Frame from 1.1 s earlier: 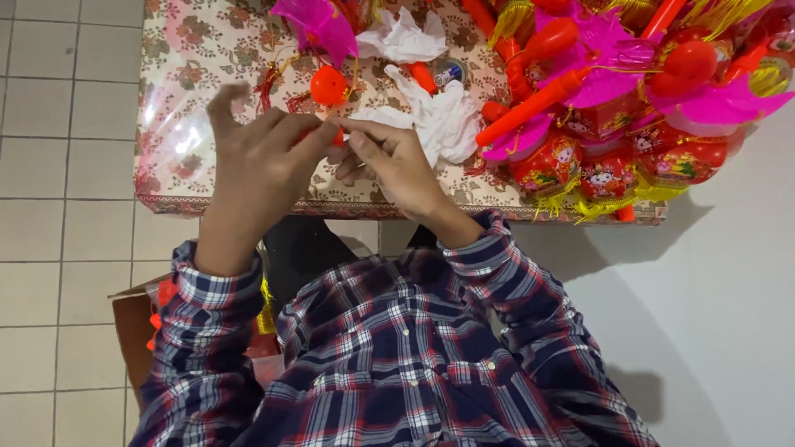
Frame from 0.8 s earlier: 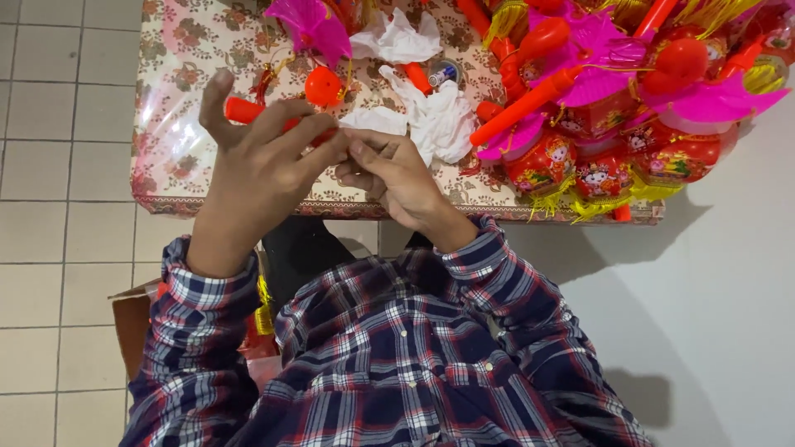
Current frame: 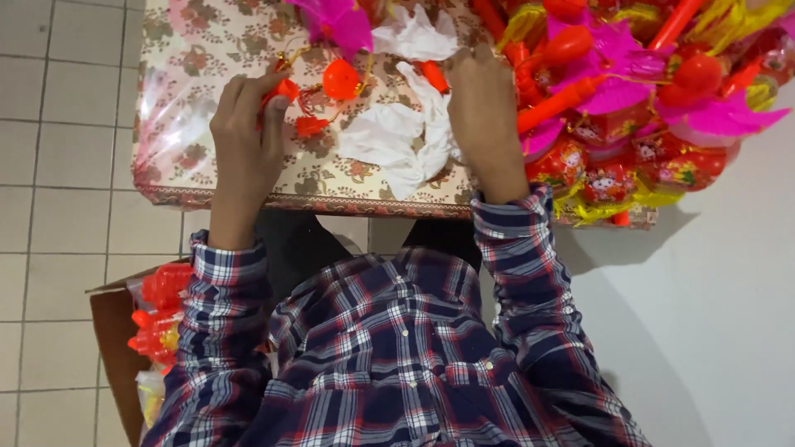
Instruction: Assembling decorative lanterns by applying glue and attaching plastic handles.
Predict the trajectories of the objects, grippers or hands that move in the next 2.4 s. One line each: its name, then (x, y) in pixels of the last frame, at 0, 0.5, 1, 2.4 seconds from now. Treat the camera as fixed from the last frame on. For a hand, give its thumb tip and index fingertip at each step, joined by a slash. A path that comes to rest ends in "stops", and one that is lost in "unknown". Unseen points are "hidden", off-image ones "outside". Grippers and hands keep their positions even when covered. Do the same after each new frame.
red plastic tube handle: (276, 99) (266, 100) (271, 118) (284, 142)
small red handle cap with string: (311, 125) (311, 125) (322, 105) (317, 136)
left hand: (278, 94)/(284, 77) (275, 91)/(272, 74) (286, 108)/(279, 104) (304, 124)/(301, 157)
right hand: (460, 82)/(458, 64) (418, 85)/(380, 61) (326, 121)/(318, 98) (321, 123)/(324, 126)

